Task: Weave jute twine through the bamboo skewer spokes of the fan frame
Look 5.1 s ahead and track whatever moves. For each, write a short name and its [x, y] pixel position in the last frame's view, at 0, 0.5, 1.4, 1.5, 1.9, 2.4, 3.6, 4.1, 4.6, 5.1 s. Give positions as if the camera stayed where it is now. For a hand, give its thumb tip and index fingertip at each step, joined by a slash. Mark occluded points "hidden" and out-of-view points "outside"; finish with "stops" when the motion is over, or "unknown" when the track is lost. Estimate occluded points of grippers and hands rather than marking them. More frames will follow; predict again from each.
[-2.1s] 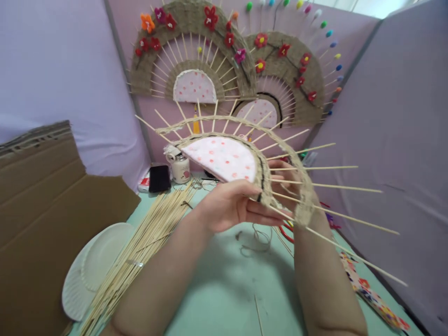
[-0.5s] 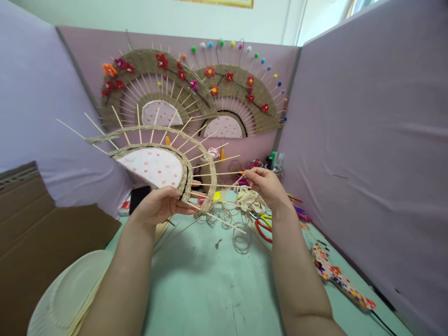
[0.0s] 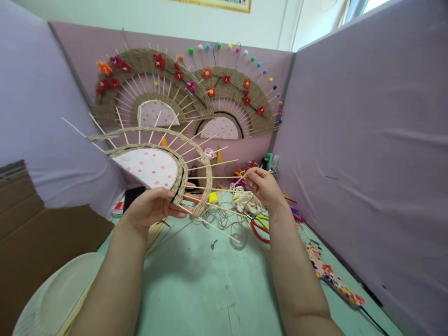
semicircular skewer fan frame with polka-dot center: [168, 168] [174, 168] [190, 170] [188, 170] [186, 170] [188, 173] [195, 178] [193, 179] [203, 186] [218, 191]
jute twine strand: [238, 182] [237, 185] [234, 183] [234, 183] [237, 184] [246, 177] [237, 177] [244, 179] [242, 177] [253, 174]
left hand: [173, 197]/[187, 195] [174, 201]/[188, 205] [185, 206]/[205, 205] [182, 205]/[203, 204] [173, 201]/[194, 199] [169, 202]/[193, 201] [177, 190]/[181, 193] [172, 192]/[173, 199] [180, 198]/[181, 207] [197, 201]/[202, 209]
right hand: [248, 172]/[250, 177] [246, 172]/[247, 178] [239, 170]/[241, 175] [238, 171]/[240, 176] [244, 176]/[246, 179] [262, 167]/[263, 165] [249, 170]/[250, 166] [261, 167]/[264, 166] [247, 169]/[251, 167] [252, 169]/[256, 162]

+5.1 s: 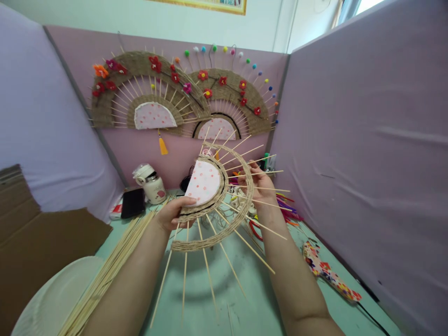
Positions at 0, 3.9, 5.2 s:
semicircular skewer fan frame with polka-dot center: [216, 191] [231, 199] [225, 204]
jute twine strand: [251, 175] [250, 206] [244, 208]
large brown cardboard sheet: [33, 243] [33, 243] outside
left hand: [195, 202]/[201, 210] [133, 218]/[138, 216] outside
right hand: [249, 169]/[253, 162] [257, 172]/[262, 172] [247, 175]/[252, 175]

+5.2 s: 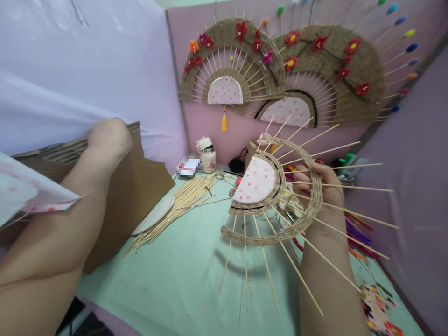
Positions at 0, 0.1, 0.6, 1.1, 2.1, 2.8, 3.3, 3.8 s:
semicircular skewer fan frame with polka-dot center: [270, 190] [270, 190] [272, 190] [274, 189] [253, 182] [235, 176] [231, 174] hidden
jute twine strand: [291, 202] [291, 202] [293, 201] [295, 202] [292, 187] [289, 171] [296, 169] [316, 174]
large brown cardboard sheet: [115, 201] [116, 201] [120, 203] [149, 173] stops
left hand: [128, 142]/[120, 139] [129, 141]/[122, 137] [143, 130]/[135, 114] [234, 163]/[246, 175] [233, 179]/[245, 171] [220, 171]/[229, 165] [218, 168]/[226, 164] unknown
right hand: [310, 167]/[316, 170] [311, 167]/[317, 169] [313, 167]/[320, 170] [319, 168]/[326, 169] [300, 163]/[300, 165] [307, 164]/[311, 163] [319, 162]/[323, 162] [343, 164]/[349, 163]

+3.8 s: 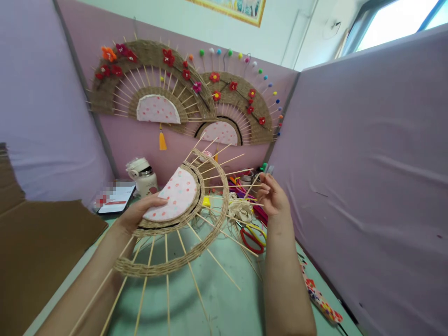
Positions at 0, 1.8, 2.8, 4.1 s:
semicircular skewer fan frame with polka-dot center: hidden hidden [208, 262] [216, 265]
jute twine strand: [251, 187] [253, 189] [234, 190] [238, 181]
right hand: [265, 176]/[268, 175] [265, 176]/[267, 173] [236, 182]/[238, 179] [249, 169]/[252, 166]

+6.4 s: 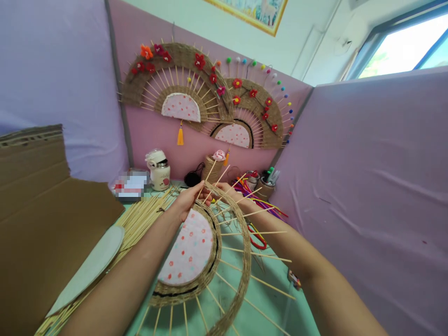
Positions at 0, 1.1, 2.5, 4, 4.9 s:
semicircular skewer fan frame with polka-dot center: [209, 255] [212, 258] [212, 258] [206, 256] [199, 260]
jute twine strand: [221, 192] [222, 176] [222, 173] [227, 193] [234, 183]
left hand: [205, 183]/[210, 191] [209, 181]/[219, 183] [210, 183]/[218, 185] [206, 180]/[202, 176] [202, 177]/[213, 179]
right hand: [208, 196]/[208, 194] [223, 176]/[222, 175] [232, 170]/[234, 177] [231, 195]/[230, 197] [248, 183]/[246, 183]

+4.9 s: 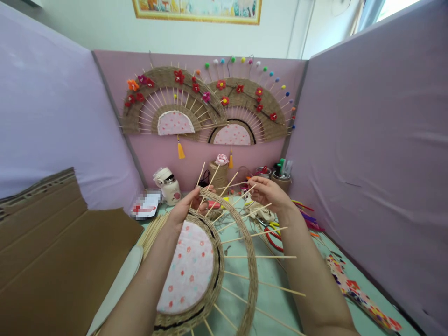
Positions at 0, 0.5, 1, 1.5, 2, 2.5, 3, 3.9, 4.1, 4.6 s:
semicircular skewer fan frame with polka-dot center: [211, 274] [215, 278] [212, 274] [203, 269] [201, 265] [203, 263] [199, 265] [204, 254] [207, 251] [206, 250]
jute twine strand: [237, 186] [236, 186] [239, 183] [235, 206] [231, 206] [233, 206] [234, 206] [238, 200] [232, 200] [229, 201]
left hand: [202, 187]/[215, 186] [208, 190]/[220, 191] [204, 189]/[216, 187] [191, 184]/[202, 178] [184, 182]/[196, 175] [187, 184]/[198, 177] [182, 183]/[193, 175] [171, 179]/[183, 170] stops
right hand: [250, 183]/[250, 183] [256, 176]/[253, 173] [259, 171]/[256, 179] [238, 200]/[239, 202] [236, 205]/[235, 205] [237, 207]/[235, 207] [241, 206]/[237, 206] [248, 183]/[243, 199] [233, 192]/[233, 206] [231, 197]/[230, 206]

